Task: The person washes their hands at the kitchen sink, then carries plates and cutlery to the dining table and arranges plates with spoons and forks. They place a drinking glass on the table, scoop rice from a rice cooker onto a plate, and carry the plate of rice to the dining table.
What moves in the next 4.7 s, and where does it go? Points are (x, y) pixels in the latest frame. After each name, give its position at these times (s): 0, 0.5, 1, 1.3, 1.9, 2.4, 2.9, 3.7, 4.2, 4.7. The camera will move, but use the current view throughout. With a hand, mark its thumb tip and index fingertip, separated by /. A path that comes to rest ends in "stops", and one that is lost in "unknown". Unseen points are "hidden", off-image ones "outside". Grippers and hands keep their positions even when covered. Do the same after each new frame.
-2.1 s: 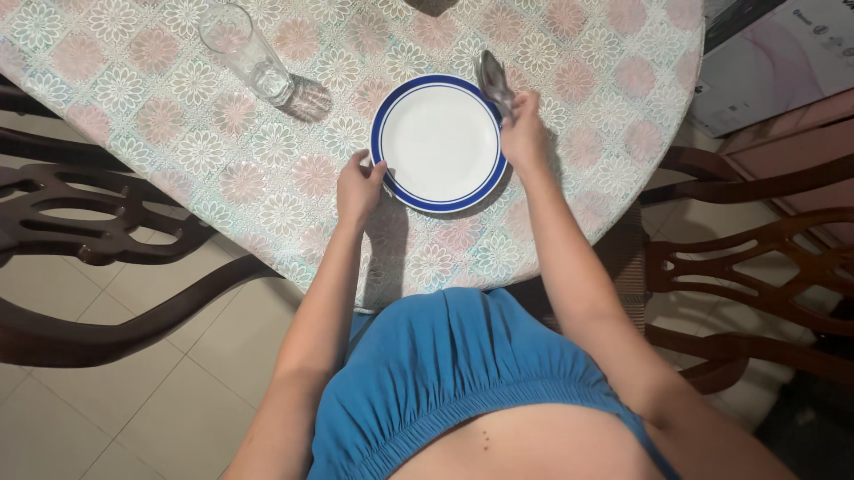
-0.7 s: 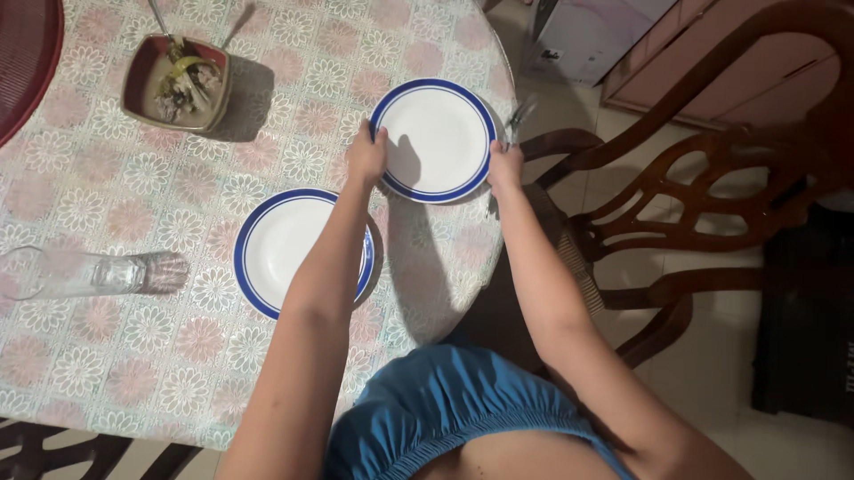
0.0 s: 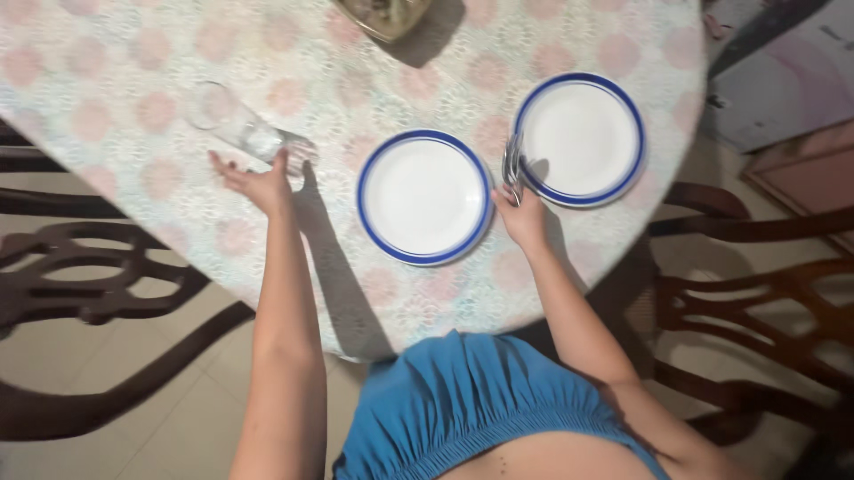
white plate with blue rim: (424, 197) (387, 192) (348, 182) (268, 178) (262, 185) stops
clear drinking glass: (237, 124) (240, 38) (267, 25) stops
metal spoon: (512, 180) (479, 203) (445, 179) (359, 147) (324, 186) (327, 195) (291, 182) (277, 178) (275, 185) (267, 182)
metal fork: hidden hidden hidden hidden hidden (317, 217) (282, 196) (257, 205) stops
metal spoon: hidden hidden hidden hidden hidden (299, 217) (277, 270) (275, 281) (271, 247) (393, 171)
metal fork: hidden hidden hidden hidden hidden hidden (272, 277) (272, 289) (268, 255) (382, 171)
left hand: (282, 145)/(208, 147) (287, 53)/(224, 37) (257, 94)/(216, 86) (250, 212)/(233, 207) (323, 198)/(334, 194) (321, 217)/(327, 213) (292, 275)/(298, 269) (291, 285)/(298, 278) (289, 251)/(290, 240) (413, 182)/(409, 168)
right hand: (494, 194)/(506, 190) (461, 213)/(478, 204) (427, 193)/(443, 177) (346, 165)/(354, 148) (331, 198)/(333, 196) (320, 206)/(321, 209) (269, 194)/(283, 192) (252, 179)/(270, 187) (247, 179)/(272, 177) (429, 209)/(434, 207)

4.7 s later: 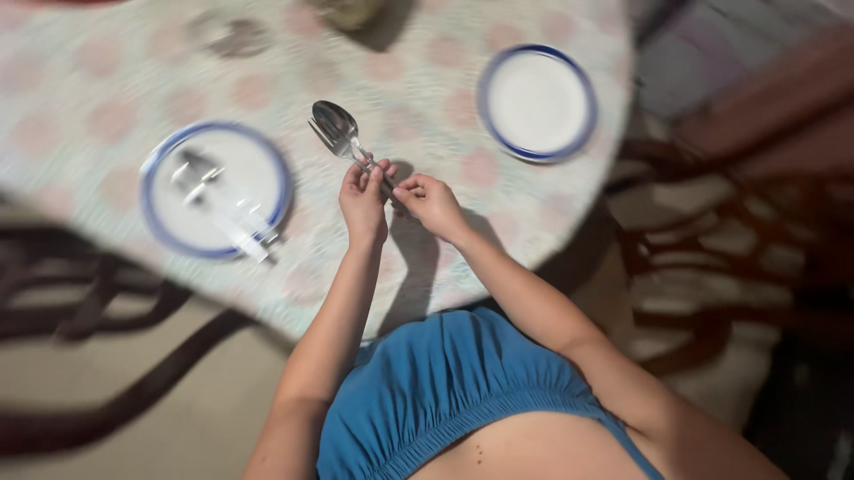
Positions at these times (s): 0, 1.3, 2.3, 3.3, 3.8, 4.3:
clear drinking glass: (198, 20) (198, 20) (198, 20) (198, 20) outside (492, 144)
metal spoon: (358, 153) (557, 75) (563, 78) stops
metal fork: (347, 156) (519, 128) (524, 124) (546, 127) stops
left hand: (377, 167)/(371, 155) (516, 123)/(514, 123) (489, 157)/(501, 154) (250, 107)/(257, 97) (256, 143)/(267, 136) (468, 101)/(498, 95)
right hand: (397, 192)/(401, 191) (569, 86)/(575, 88) (524, 133)/(525, 126) (246, 57)/(256, 21) (175, 20)/outside (454, 141)/(509, 100)

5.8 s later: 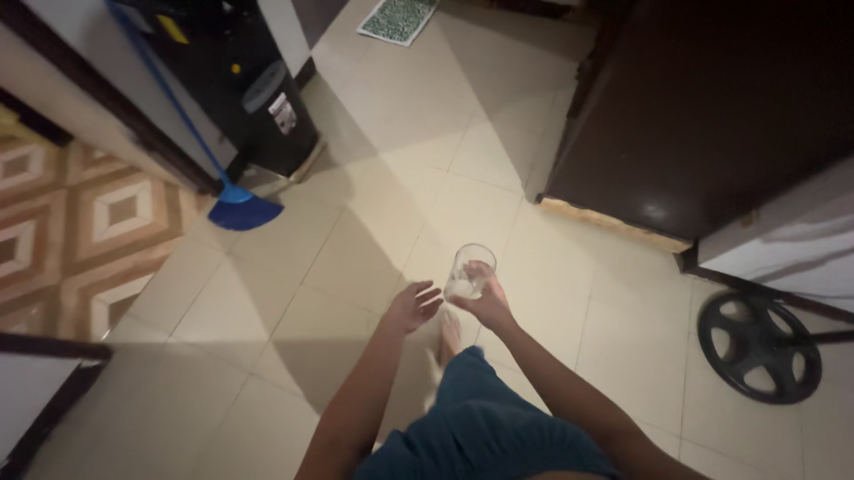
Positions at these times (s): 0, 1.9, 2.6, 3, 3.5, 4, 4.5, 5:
clear drinking glass: (470, 273) outside (271, 66) (272, 63) (273, 60) stops
left hand: (428, 268)/(441, 268) outside (247, 38)/(233, 26) (257, 38)/(240, 30) (250, 31)/(229, 16) outside outside outside
right hand: (440, 291)/(464, 248) outside (265, 69)/(256, 63) (260, 76)/(266, 73) (273, 56)/(255, 44) outside outside outside

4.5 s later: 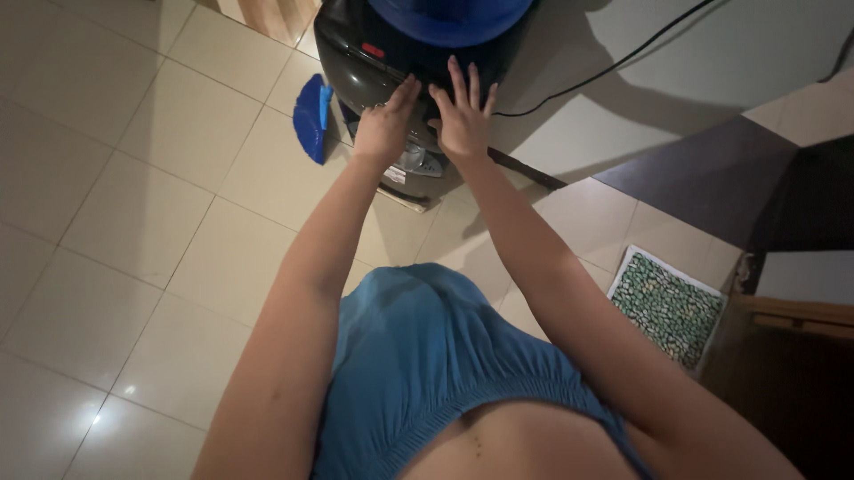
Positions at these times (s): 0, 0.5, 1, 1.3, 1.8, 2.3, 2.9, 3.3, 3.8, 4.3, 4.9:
left hand: (414, 98)/(443, 37) (415, 120)/(424, 64) (393, 221)/(393, 190) (418, 213)/(393, 185) (435, 165)/(375, 133) (438, 130)/(387, 108) (433, 135)/(392, 109) (432, 150)/(395, 115) stops
right hand: (418, 108)/(414, 60) (426, 114)/(408, 59) (420, 128)/(407, 68) (421, 116)/(410, 63) (418, 117)/(417, 78) (431, 121)/(440, 99) (439, 117)/(447, 97) (444, 115)/(449, 93) stops

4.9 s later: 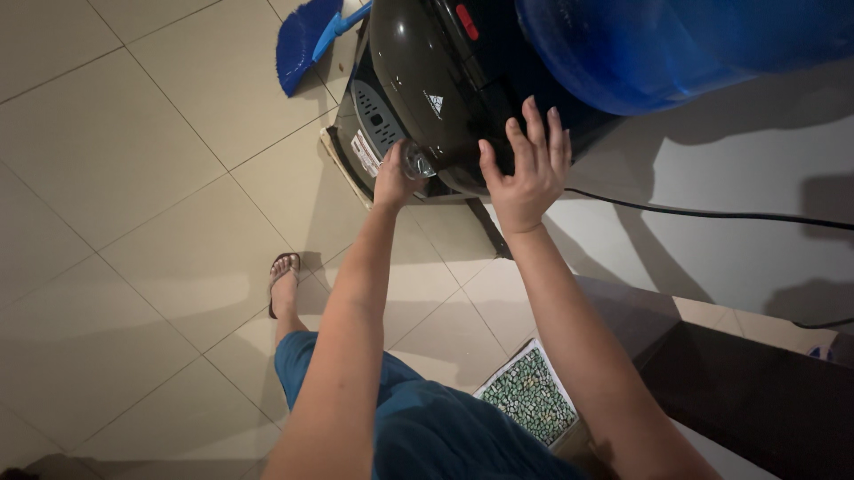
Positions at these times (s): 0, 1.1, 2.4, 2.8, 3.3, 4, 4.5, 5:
clear drinking glass: (415, 163) (419, 160) outside hidden hidden hidden hidden hidden
left hand: (442, 164)/(419, 104) (440, 167)/(417, 103) outside unknown
right hand: (486, 140)/(509, 123) (483, 147)/(511, 126) outside unknown

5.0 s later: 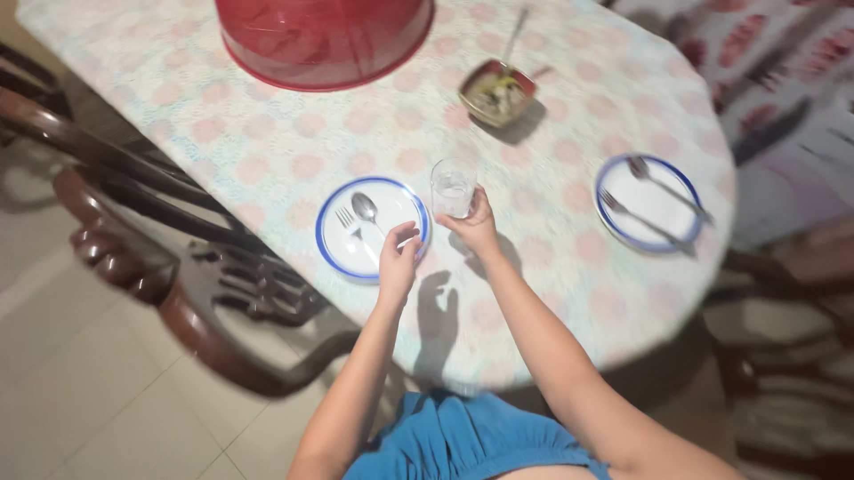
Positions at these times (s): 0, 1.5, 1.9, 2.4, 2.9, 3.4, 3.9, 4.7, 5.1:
left hand: (415, 239)/(412, 223) outside outside unknown
right hand: (436, 216)/(462, 180) outside outside unknown

